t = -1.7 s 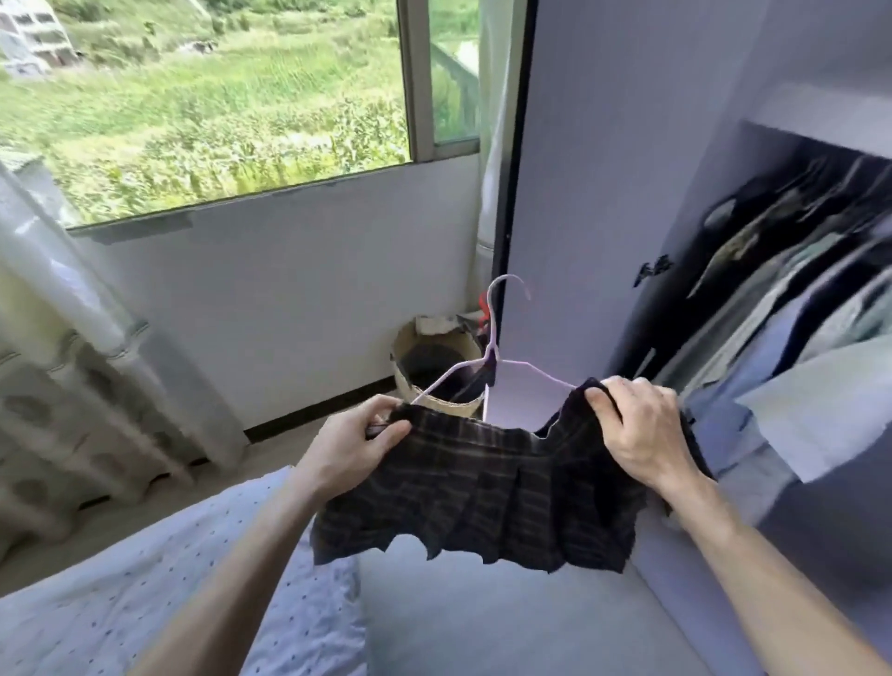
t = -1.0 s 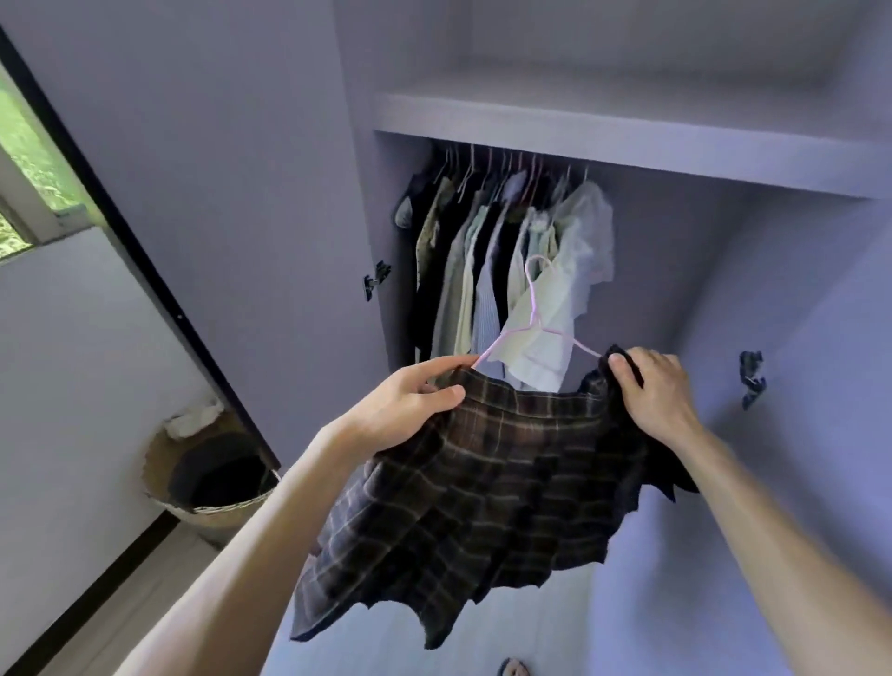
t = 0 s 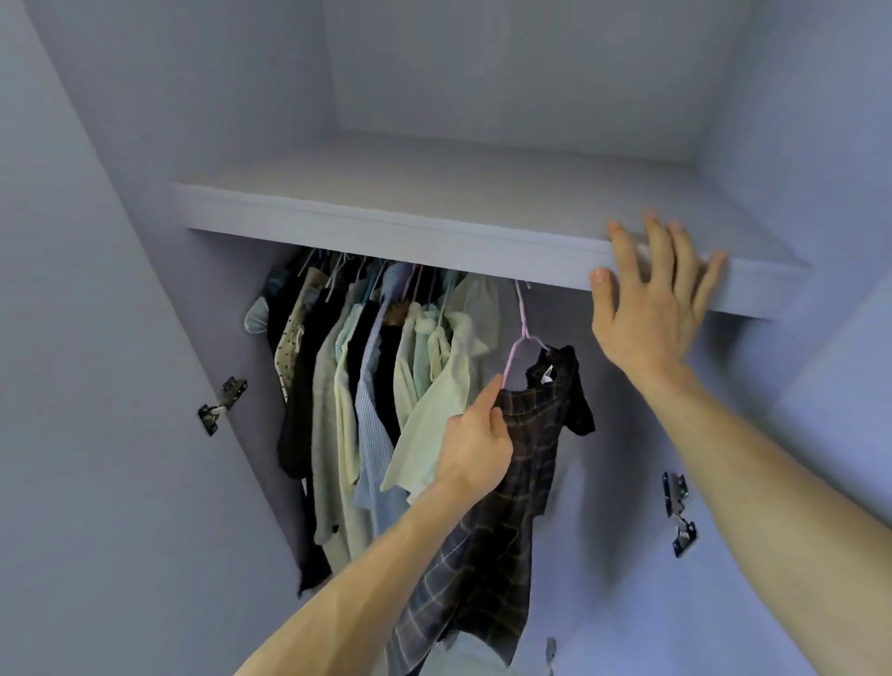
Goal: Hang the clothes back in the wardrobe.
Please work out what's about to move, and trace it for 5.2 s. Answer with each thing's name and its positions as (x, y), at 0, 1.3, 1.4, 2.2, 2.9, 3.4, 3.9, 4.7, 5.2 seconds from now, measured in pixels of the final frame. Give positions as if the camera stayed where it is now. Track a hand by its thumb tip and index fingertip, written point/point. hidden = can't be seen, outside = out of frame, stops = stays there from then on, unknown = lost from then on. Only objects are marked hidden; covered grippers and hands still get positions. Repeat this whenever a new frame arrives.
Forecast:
dark plaid skirt on pink hanger: (509, 516) (518, 421) (513, 415) (485, 403) stops
left hand: (491, 411)/(497, 370) (490, 337)/(474, 332) (483, 340)/(471, 349) (444, 422)/(436, 393) unknown
right hand: (607, 268)/(622, 224) (599, 252)/(616, 214) (601, 254)/(615, 216) (602, 269)/(634, 218) outside unknown

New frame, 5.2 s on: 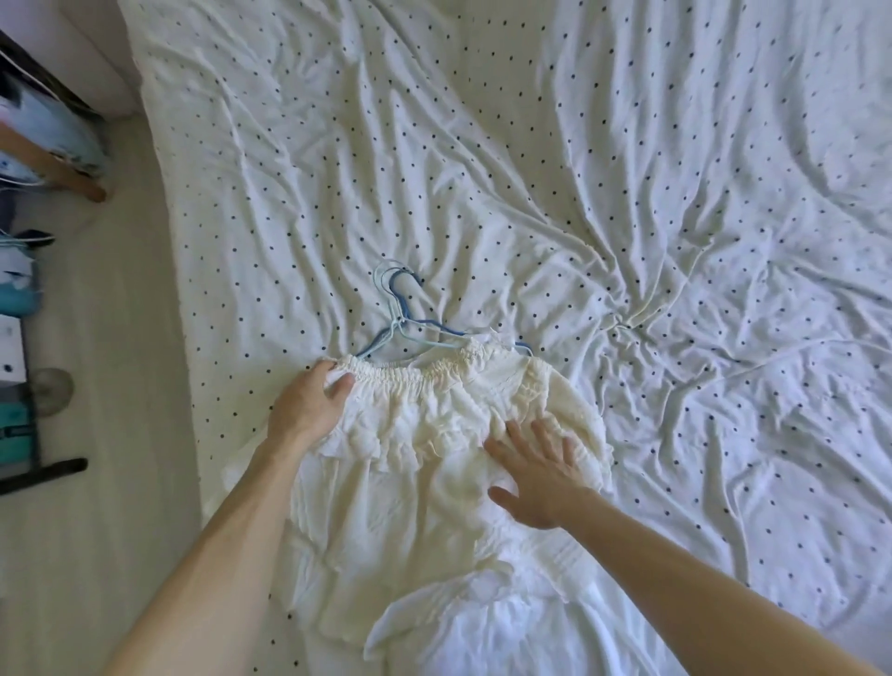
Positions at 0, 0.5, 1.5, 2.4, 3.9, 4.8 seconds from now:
cream ruffled garment on mint hanger: (425, 467) (565, 532) outside hidden hidden hidden
left hand: (348, 376)/(333, 367) (539, 488)/(511, 433) unknown
right hand: (489, 485)/(489, 433) (841, 533)/(859, 419) unknown

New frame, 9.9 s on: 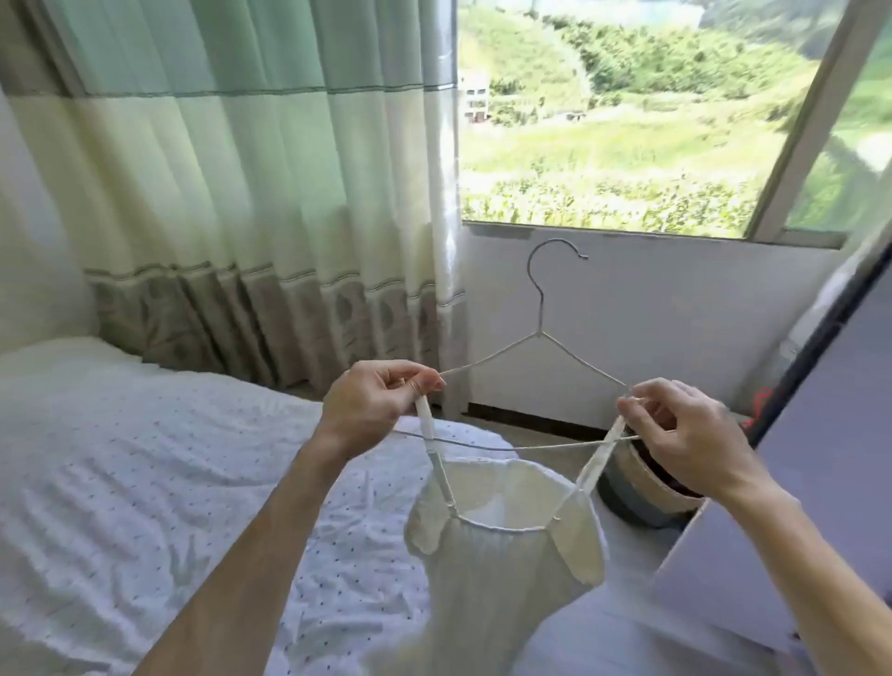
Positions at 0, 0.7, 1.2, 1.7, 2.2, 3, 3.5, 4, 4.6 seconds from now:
white strappy dress on wire hanger: (495, 578) (821, 477) (889, 402) outside (809, 437) (832, 506) outside outside outside
left hand: (439, 371)/(443, 380) (826, 216)/(828, 222) outside/(821, 185) outside/(859, 328) (832, 366)/(851, 374) outside outside outside unknown
right hand: (620, 402)/(625, 412) outside outside outside outside outside outside unknown

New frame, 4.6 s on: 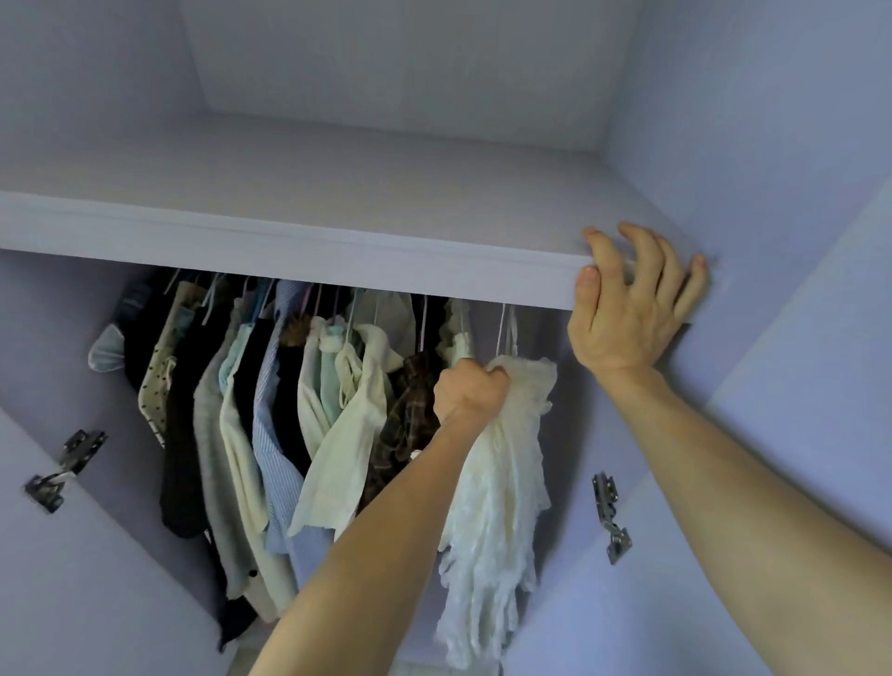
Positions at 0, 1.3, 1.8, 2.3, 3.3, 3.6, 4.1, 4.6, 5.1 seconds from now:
white strappy dress on wire hanger: (495, 495) (519, 496) (491, 494) (507, 497) (493, 624) stops
left hand: (494, 363)/(487, 382) (554, 405)/(530, 396) (540, 412)/(526, 394) (510, 394)/(517, 405) (298, 508)/(301, 454) outside unknown
right hand: (603, 261)/(602, 227) (603, 258)/(603, 231) (599, 256)/(598, 234) (599, 258)/(597, 236) (507, 373)/(513, 328) outside unknown

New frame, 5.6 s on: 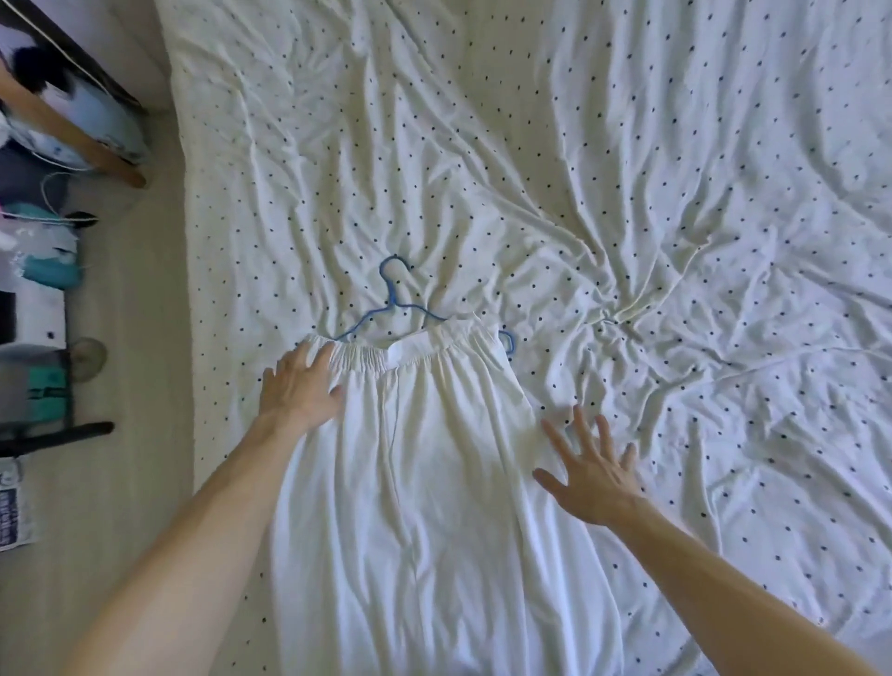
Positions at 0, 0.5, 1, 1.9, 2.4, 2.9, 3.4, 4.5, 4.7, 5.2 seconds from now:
long white skirt on blue hanger: (425, 502) (419, 500) (494, 575) outside outside outside outside outside outside outside
left hand: (339, 384)/(325, 343) (337, 378)/(321, 372) (570, 523)/(531, 458) unknown
right hand: (535, 468)/(546, 418) (531, 475)/(538, 429) (831, 540)/(850, 457) unknown

